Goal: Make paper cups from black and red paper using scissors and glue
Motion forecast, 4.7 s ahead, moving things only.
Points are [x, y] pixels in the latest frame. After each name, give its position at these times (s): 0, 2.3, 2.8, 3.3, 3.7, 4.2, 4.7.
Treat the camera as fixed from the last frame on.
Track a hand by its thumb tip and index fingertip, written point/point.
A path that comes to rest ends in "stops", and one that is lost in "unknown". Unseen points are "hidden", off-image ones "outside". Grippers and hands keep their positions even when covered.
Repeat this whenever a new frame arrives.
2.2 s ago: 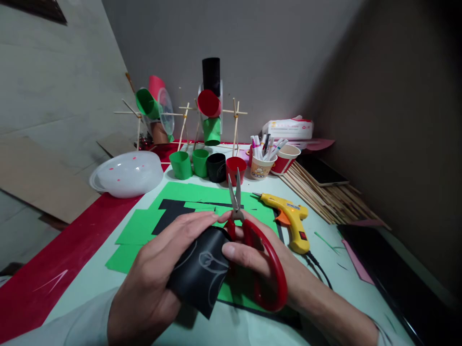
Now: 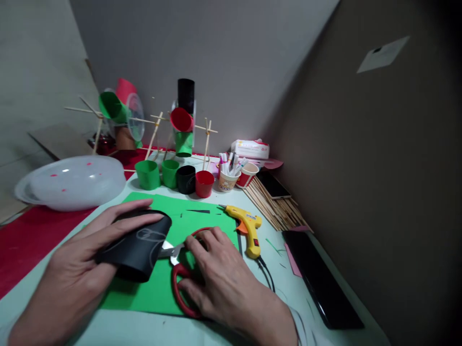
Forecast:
black paper cup with white markings: [137, 245] [130, 262] [124, 271] [122, 274] [122, 273] [121, 269] [118, 266]
red-handled scissors: [182, 257] [189, 245] stops
yellow hot glue gun: [247, 224] hidden [201, 282] [193, 286] [186, 289] stops
left hand: [118, 248]/[160, 218] [126, 256]/[136, 238] [130, 258]/[136, 243] [128, 257]/[134, 247] [128, 256]/[136, 244] [126, 252]/[131, 241] [125, 252]/[126, 238]

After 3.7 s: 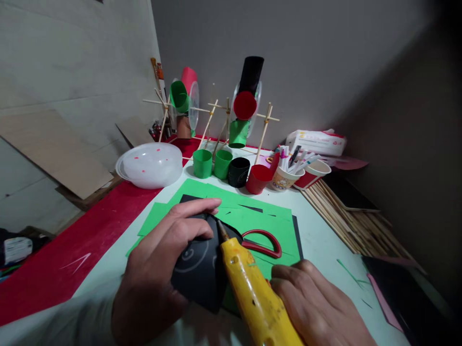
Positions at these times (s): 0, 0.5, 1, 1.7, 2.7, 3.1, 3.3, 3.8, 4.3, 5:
black paper cup with white markings: [200, 263] [199, 260] [196, 255] [195, 250] [190, 239] [188, 221] [191, 220] [190, 227] [200, 256] [212, 254]
yellow hot glue gun: [256, 298] [258, 298] [257, 296] [260, 297] hidden hidden [336, 222] [325, 236] [325, 244] [325, 248]
left hand: [200, 245]/[213, 238] [199, 241]/[209, 235] [198, 241]/[204, 230] [203, 242]/[199, 226] [193, 220]/[188, 212] [193, 202]/[195, 185] [189, 202]/[200, 185] [187, 214]/[200, 184] [209, 248]/[216, 200] [211, 252]/[222, 208]
right hand: [277, 286]/[260, 283] [243, 313]/[246, 263] [263, 292]/[258, 281] [296, 291]/[271, 286] unknown

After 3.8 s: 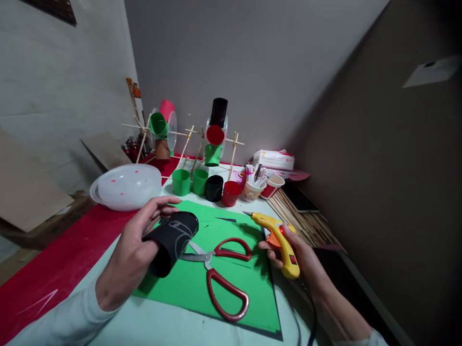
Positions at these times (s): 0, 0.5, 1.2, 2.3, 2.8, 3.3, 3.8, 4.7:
black paper cup with white markings: [172, 242] [181, 264] [191, 263] [196, 259] [217, 241] [205, 250] [194, 244] [196, 257]
yellow hot glue gun: [279, 235] [282, 242] stops
left hand: [169, 231]/[179, 204] [189, 257]/[193, 216] [191, 263]/[199, 222] [185, 266]/[202, 224] [188, 235]/[200, 210] [218, 263]/[210, 218] [212, 251]/[207, 225] [209, 262]/[214, 230]
right hand: [273, 222]/[267, 239] [279, 238]/[303, 267] [182, 297]/[205, 231] [193, 294]/[209, 238] [234, 231]/[220, 227] [226, 245]/[221, 238] [233, 245]/[213, 241] [243, 235]/[226, 232]

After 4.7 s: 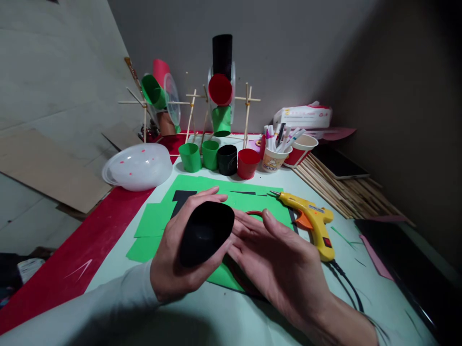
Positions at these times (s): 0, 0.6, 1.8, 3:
black paper cup with white markings: [206, 233] [204, 222] [191, 195] [190, 178]
left hand: [224, 238]/[225, 202] [228, 234]/[224, 200] [217, 208]/[212, 185] [190, 181]/[189, 179]
right hand: [262, 206]/[238, 204] [263, 205]/[233, 203] [262, 204]/[240, 192] [244, 206]/[240, 195]

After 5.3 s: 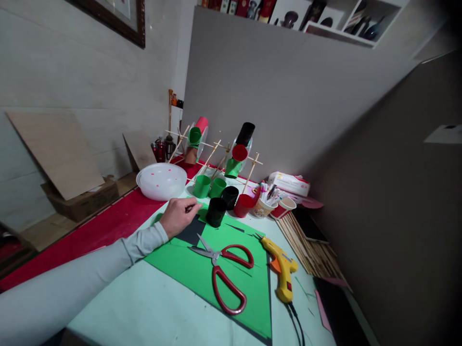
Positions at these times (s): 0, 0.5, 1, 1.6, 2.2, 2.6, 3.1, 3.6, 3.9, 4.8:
black paper cup with white markings: [215, 211] [215, 211] [215, 211] [215, 211] [221, 211] [223, 210] stops
yellow hot glue gun: [282, 262] [282, 262] [282, 262] [284, 254] [295, 256] stops
red paper cup: [243, 205] [243, 205] [243, 205] [243, 205] [243, 205] [247, 203] [239, 225] [242, 221] [243, 221] [237, 224]
left hand: [204, 206]/[204, 198] [204, 206]/[204, 200] [205, 200]/[205, 200] [203, 201]/[204, 206] [220, 212]/[224, 196] [218, 210]/[218, 214] [219, 215]/[222, 217] [219, 219]/[228, 206] [221, 212]/[227, 201] [228, 223]/[232, 204]

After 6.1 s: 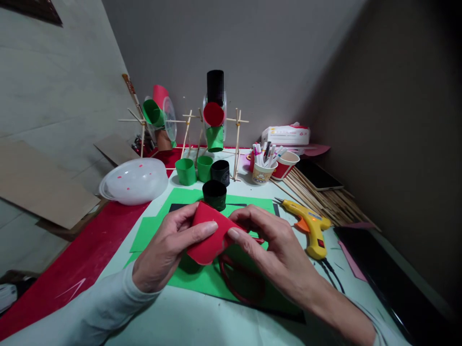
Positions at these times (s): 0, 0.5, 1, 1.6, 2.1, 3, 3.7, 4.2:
red-handled scissors: [227, 263] [225, 247] [232, 237] [270, 237] [260, 242] [247, 244] [242, 253] [263, 230]
red paper cup: [213, 234] [176, 210] [157, 213] [201, 236] [210, 245] [186, 223] [198, 229] [212, 227]
left hand: [220, 220]/[218, 217] [183, 197]/[183, 195] [166, 204]/[177, 199] [208, 228]/[210, 227] [223, 243]/[217, 236] [199, 217]/[195, 211] [206, 224]/[201, 217] [219, 237]/[216, 214]
right hand: [230, 226]/[229, 229] [240, 263]/[232, 249] [247, 252]/[238, 232] [231, 255]/[243, 222] [229, 248]/[238, 226] [237, 266]/[241, 248] [229, 284]/[235, 256] [244, 242]/[251, 228]

